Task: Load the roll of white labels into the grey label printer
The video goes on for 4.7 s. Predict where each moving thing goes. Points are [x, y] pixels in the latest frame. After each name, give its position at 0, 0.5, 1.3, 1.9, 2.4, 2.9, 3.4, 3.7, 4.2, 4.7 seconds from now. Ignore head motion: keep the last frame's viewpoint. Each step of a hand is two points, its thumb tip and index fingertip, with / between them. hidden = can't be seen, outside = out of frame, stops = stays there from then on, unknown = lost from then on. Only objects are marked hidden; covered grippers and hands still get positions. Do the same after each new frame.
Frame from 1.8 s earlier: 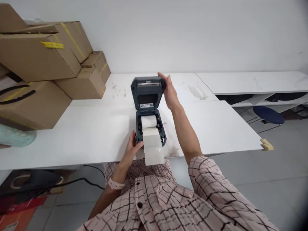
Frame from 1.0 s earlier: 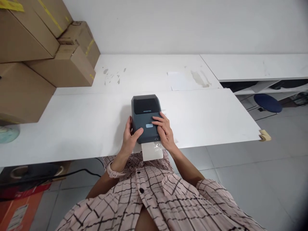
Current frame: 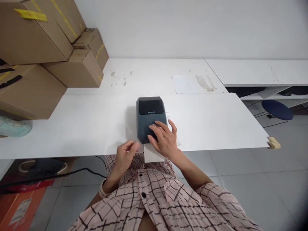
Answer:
grey label printer: [151, 119] [152, 120] [151, 109] [150, 102] stops
large roll of white labels: [152, 155] [152, 155] [152, 155] [148, 119] [152, 120] [186, 106] [183, 110] stops
small roll of white paper: hidden [168, 118] [168, 118] [168, 118] [168, 118] [168, 118] [172, 120] [176, 121] [147, 122] [146, 123]
left hand: [138, 141]/[139, 149] [147, 140]/[135, 125] [140, 116]/[134, 105] [140, 120]/[138, 110] stops
right hand: [149, 135]/[147, 128] [166, 136]/[171, 125] [163, 95]/[174, 73] [146, 113]/[140, 101] [155, 126]/[142, 102] [184, 113]/[183, 97] [166, 118]/[161, 115] [177, 125]/[170, 119] [149, 124]/[145, 119] [148, 123]/[144, 122]

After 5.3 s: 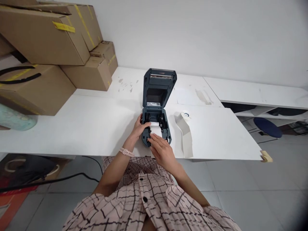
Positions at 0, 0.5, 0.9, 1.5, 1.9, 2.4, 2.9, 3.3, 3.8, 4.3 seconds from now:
grey label printer: [156, 109] [156, 111] [158, 122] [157, 124] [158, 124] [158, 124] [159, 124] [161, 125] [159, 113] [159, 111]
small roll of white paper: [155, 125] [162, 147] [162, 147] [162, 147] [166, 151] [164, 150] [162, 151] [162, 151] [162, 151] [155, 129]
left hand: [150, 122]/[145, 113] [155, 144]/[143, 129] [146, 139]/[137, 128] [151, 135]/[144, 125] [162, 151]/[158, 159] [160, 152]/[154, 160] [142, 143]/[145, 142] [146, 141]/[145, 129] [150, 121]/[143, 111] [147, 124]/[145, 109]
right hand: [151, 147]/[145, 140] [175, 74]/[172, 66] [173, 121]/[166, 115] [165, 130]/[170, 118] [166, 130]/[170, 119] [159, 128]/[170, 114] [160, 128]/[170, 113] [175, 132]/[172, 122] [183, 97]/[178, 87] [149, 124]/[150, 126]

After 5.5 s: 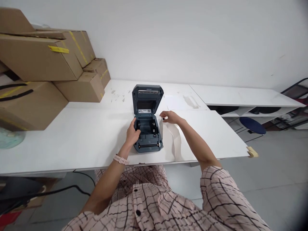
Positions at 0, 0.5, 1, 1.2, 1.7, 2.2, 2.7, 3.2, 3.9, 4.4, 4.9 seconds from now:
grey label printer: [146, 119] [146, 119] [146, 119] [146, 119] [146, 119] [146, 119] [146, 119] [146, 119] [146, 119] [147, 117] [148, 131]
large roll of white labels: [171, 125] [176, 121] [160, 116] [145, 125] [145, 128] [145, 126] [146, 127] [147, 126] [147, 127] [147, 127] [150, 160]
left hand: [139, 131]/[135, 118] [139, 131]/[135, 118] [139, 132]/[136, 118] [139, 131]/[136, 117] [138, 131]/[135, 118] [138, 130]/[135, 118] [150, 141]/[152, 134] [150, 143]/[153, 138] [150, 155]/[154, 144] [141, 163]/[145, 155] [141, 136]/[135, 128]
right hand: [164, 121]/[161, 117] [178, 126]/[177, 115] [155, 127]/[152, 114] [147, 132]/[142, 120] [143, 134]/[139, 123] [144, 156]/[141, 141] [147, 154]/[142, 149] [145, 157]/[142, 150] [156, 149]/[153, 149] [168, 83]/[156, 82] [158, 136]/[163, 127]

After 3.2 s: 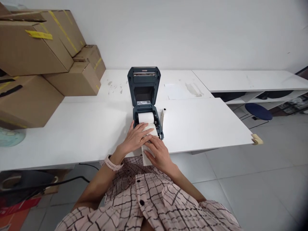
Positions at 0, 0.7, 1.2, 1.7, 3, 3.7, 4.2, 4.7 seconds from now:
grey label printer: [146, 107] [146, 107] [146, 109] [148, 123] [147, 123] [148, 123] [149, 118] [146, 110]
large roll of white labels: [146, 119] [146, 119] [146, 119] [151, 153] stops
left hand: [151, 136]/[153, 130] [151, 147]/[155, 136] [142, 156]/[145, 148] [140, 129]/[134, 121] [150, 152]/[147, 159] [136, 139]/[132, 129] [131, 126]/[130, 117] [137, 124]/[134, 119]
right hand: [146, 150]/[142, 143] [156, 142]/[153, 142] [168, 68]/[154, 68] [158, 128]/[163, 118] [154, 133]/[150, 127] [162, 138]/[164, 127] [164, 125]/[165, 112] [151, 80]/[160, 65]

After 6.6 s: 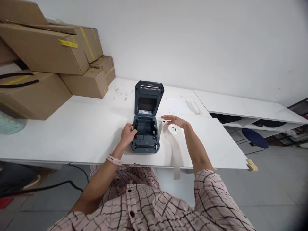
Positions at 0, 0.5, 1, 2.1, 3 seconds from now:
small roll of white paper: [163, 123] [157, 117] [141, 131] stops
right hand: [166, 125]/[163, 118] [157, 120]/[152, 116] [143, 136]/[139, 130] [136, 162]/[136, 144] [145, 153]/[139, 150]

